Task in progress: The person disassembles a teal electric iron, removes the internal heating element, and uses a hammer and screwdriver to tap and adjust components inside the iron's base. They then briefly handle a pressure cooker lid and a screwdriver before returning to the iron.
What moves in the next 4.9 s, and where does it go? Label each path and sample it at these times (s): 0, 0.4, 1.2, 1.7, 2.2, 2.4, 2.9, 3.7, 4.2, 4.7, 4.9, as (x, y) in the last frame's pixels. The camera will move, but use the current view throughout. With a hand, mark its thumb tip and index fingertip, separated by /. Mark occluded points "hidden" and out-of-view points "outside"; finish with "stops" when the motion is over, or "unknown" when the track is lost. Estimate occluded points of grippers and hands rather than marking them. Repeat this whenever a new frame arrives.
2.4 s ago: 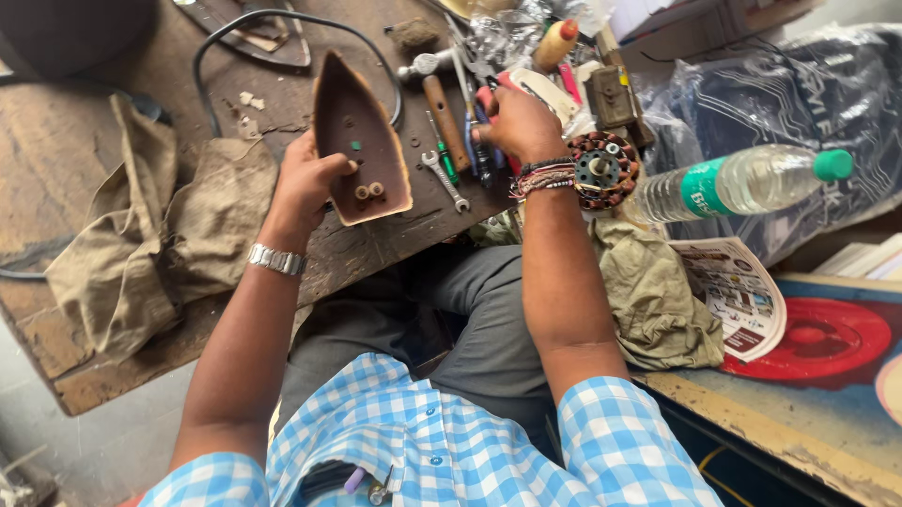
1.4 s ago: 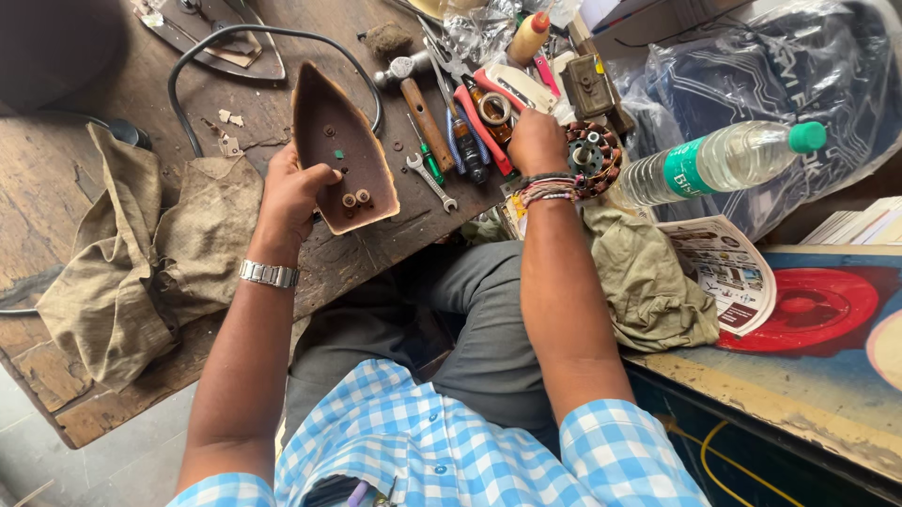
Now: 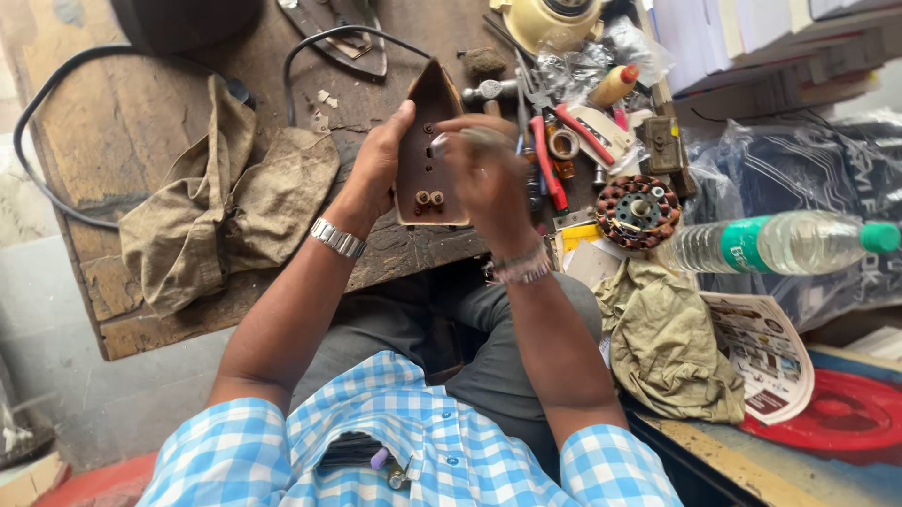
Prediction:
teal electric iron body with tan shell: (428, 152) (428, 155) (419, 151) (431, 150) (423, 157) (419, 152) (427, 155) (421, 156) (419, 169) (423, 152) (414, 135)
steel punch: (468, 139) (452, 134) (449, 138) (491, 137) (464, 129) (480, 124) (486, 144) (467, 127) (441, 140) (516, 143) (523, 119)
left hand: (401, 106)/(427, 130) (407, 104)/(435, 120) (390, 110)/(415, 121) (396, 109)/(424, 127) (406, 114)/(419, 133) (393, 111)/(414, 124) (401, 107)/(425, 119) (398, 94)/(427, 105) (401, 107)/(430, 117) (382, 100)/(416, 107) (370, 85)/(413, 99)
right hand: (460, 144)/(447, 128) (446, 134)/(451, 126) (430, 144)/(436, 132) (444, 148)/(448, 135) (448, 137)/(464, 117) (462, 127)/(479, 108) (448, 142)/(470, 131) (439, 130)/(448, 124) (425, 135)/(439, 122) (508, 127)/(511, 119) (497, 130)/(500, 130)

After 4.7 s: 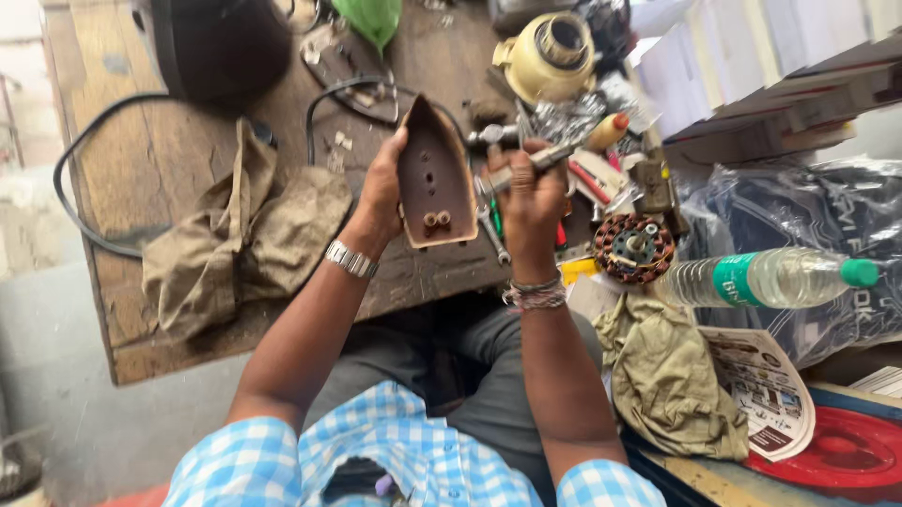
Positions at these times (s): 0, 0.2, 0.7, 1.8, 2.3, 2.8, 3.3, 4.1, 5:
teal electric iron body with tan shell: (435, 176) (428, 160) (419, 129) (411, 141) (424, 160) (430, 171) (431, 175) (436, 172) (426, 161)
steel punch: (524, 168) (531, 147) (496, 173) (477, 184) (534, 153) (484, 178) (467, 164) (460, 154) (487, 150)
left hand: (399, 127)/(430, 135) (389, 114)/(428, 128) (390, 99)/(415, 89) (348, 89)/(404, 106) (381, 110)/(415, 116) (401, 124)/(432, 134) (402, 128)/(431, 138) (403, 135)/(435, 145) (403, 108)/(432, 115)
right hand: (517, 153)/(520, 146) (506, 157)/(508, 157) (470, 184)/(470, 169) (451, 201)/(462, 193) (527, 145)/(522, 123) (477, 178)/(488, 159) (452, 180)/(465, 133) (445, 168)/(469, 130) (484, 156)/(514, 124)

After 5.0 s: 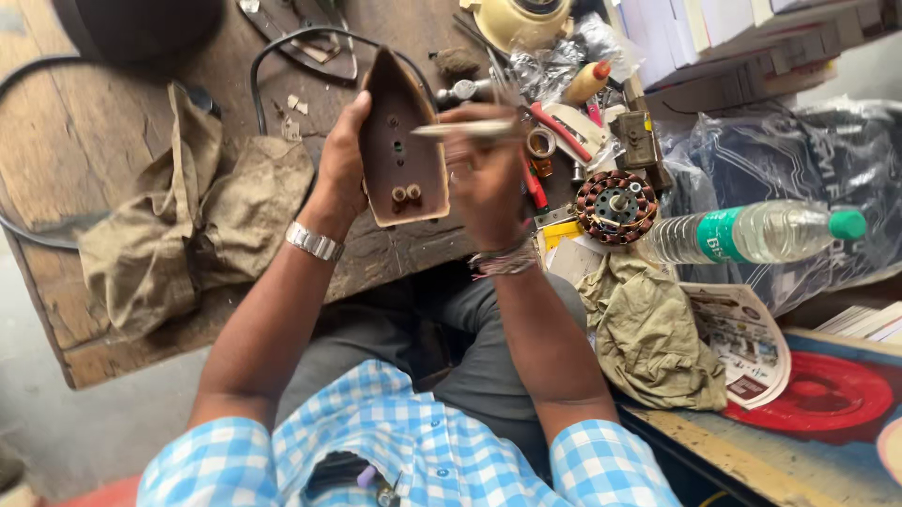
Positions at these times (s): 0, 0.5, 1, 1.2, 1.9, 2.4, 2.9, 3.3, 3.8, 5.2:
teal electric iron body with tan shell: (402, 142) (408, 124) (460, 87) (468, 134) (424, 149) (419, 157) (419, 160) (421, 161) (416, 166) (415, 145)
steel punch: (465, 130) (491, 135) (550, 113) (554, 132) (477, 149) (473, 153) (469, 154) (468, 155) (499, 142) (560, 137)
left hand: (373, 84)/(406, 91) (416, 110)/(412, 82) (450, 112)/(441, 61) (446, 127)/(455, 100) (408, 128)/(406, 133) (414, 164)/(415, 150) (413, 143)/(404, 151) (412, 138)/(413, 144) (409, 146)/(406, 151) (403, 121)/(409, 134)
right hand: (463, 136)/(494, 100) (462, 127)/(478, 106) (513, 113)/(526, 97) (527, 115)/(537, 101) (450, 159)/(458, 144) (447, 165)/(459, 154) (447, 169)/(456, 157) (449, 173)/(457, 157) (487, 159)/(499, 147) (562, 145)/(571, 130)

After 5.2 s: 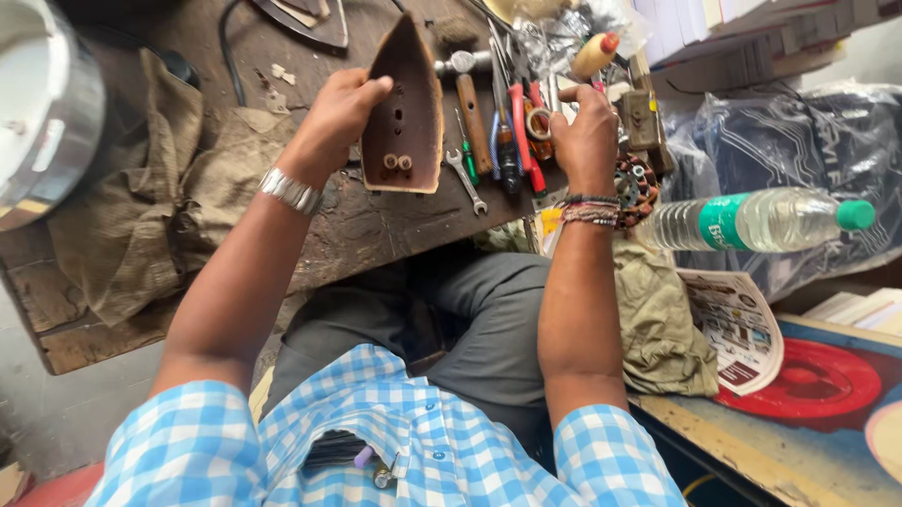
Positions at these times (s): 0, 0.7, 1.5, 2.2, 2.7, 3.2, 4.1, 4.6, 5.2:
teal electric iron body with tan shell: (402, 110) (436, 166) stops
pressure cooker lid with black handle: (35, 120) outside (319, 129) (320, 63) (298, 52) (291, 52) (297, 57) (300, 54) (291, 61)
left hand: (388, 84)/(395, 98) outside/(48, 167) (182, 145)/(208, 102) (182, 91)/(186, 26) (165, 82)/(162, 37) (161, 103)/(155, 44) (179, 114)/(159, 35) (187, 119)/(162, 36) (164, 109)/(160, 36)
right hand: (557, 111)/(567, 93) (484, 121)/(488, 95) (545, 65)/(502, 74) (560, 64)/(527, 62) (550, 63)/(531, 65) (543, 61)/(525, 67) (536, 69)/(519, 75) (534, 69)/(517, 76) (538, 63)/(516, 67)

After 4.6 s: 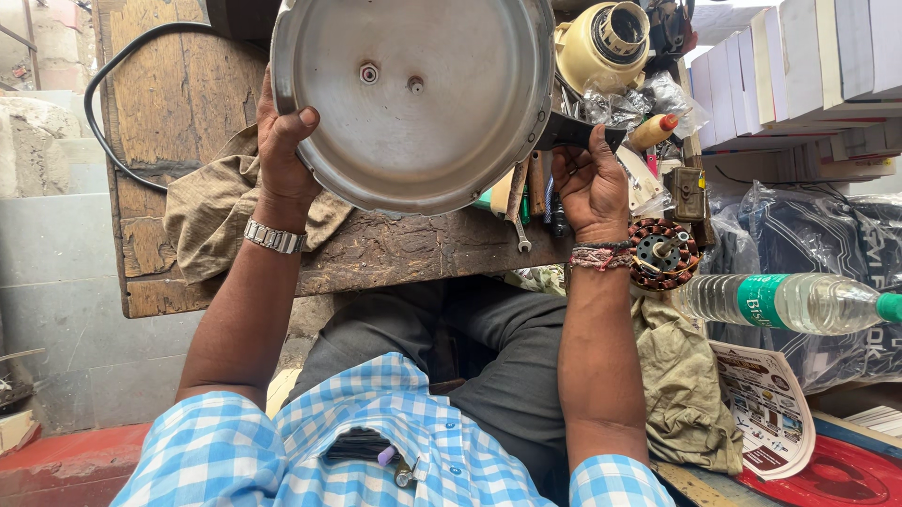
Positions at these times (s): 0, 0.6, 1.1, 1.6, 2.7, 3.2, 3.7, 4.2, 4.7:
pressure cooker lid with black handle: (411, 82) (404, 86) (392, 105) (336, 106) (327, 92) (315, 85) (321, 85) (314, 89) (315, 98)
screwdriver with black and amber handle: (560, 208) (560, 208) (560, 208) (560, 208) (560, 208) (532, 224) (504, 240) (474, 257) (469, 259)
left hand: (309, 116)/(302, 49) (297, 105)/(301, 49) (254, 85)/(298, 64) (194, 96)/(256, 76) (370, 160)/(411, 171) (345, 131)/(394, 149) (386, 138)/(407, 146) (384, 150)/(403, 151) (384, 154)/(402, 157)
right hand: (601, 129)/(583, 133) (606, 124)/(584, 125) (618, 133)/(605, 103) (481, 218)/(488, 182) (457, 261)/(441, 215) (555, 188)/(567, 180) (562, 186)/(590, 159) (471, 278)/(487, 252) (470, 275)/(482, 255)

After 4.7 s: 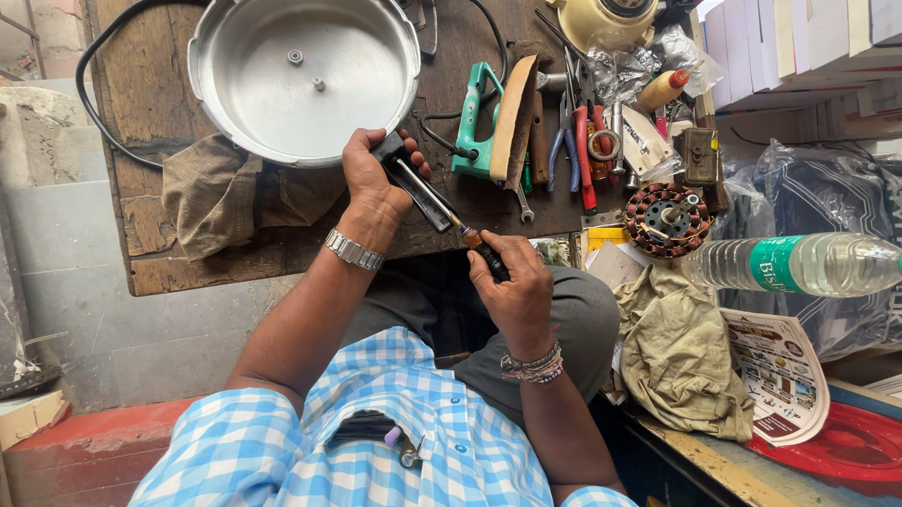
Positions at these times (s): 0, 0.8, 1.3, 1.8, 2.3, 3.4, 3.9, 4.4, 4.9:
pressure cooker lid with black handle: (304, 73) (306, 72) (310, 72) (303, 71) (303, 70) (295, 67) (291, 69) (291, 86) (140, 53)
screwdriver with black and amber handle: (471, 238) (468, 238) (464, 250) (457, 249) (455, 248) (429, 257) (425, 262) (423, 269) (501, 231)
left hand: (380, 131)/(399, 133) (382, 130)/(401, 131) (381, 135)/(400, 137) (376, 133)/(395, 135) (374, 132)/(393, 136) (364, 136)/(385, 144) (361, 137)/(380, 145) (351, 145)/(373, 154) (239, 133)/(265, 144)
right hand: (472, 254)/(484, 233) (465, 257)/(482, 237) (466, 265)/(484, 243) (459, 268)/(473, 244) (453, 268)/(464, 238) (428, 268)/(435, 246) (426, 268)/(416, 260) (436, 263)/(413, 268) (492, 241)/(490, 224)

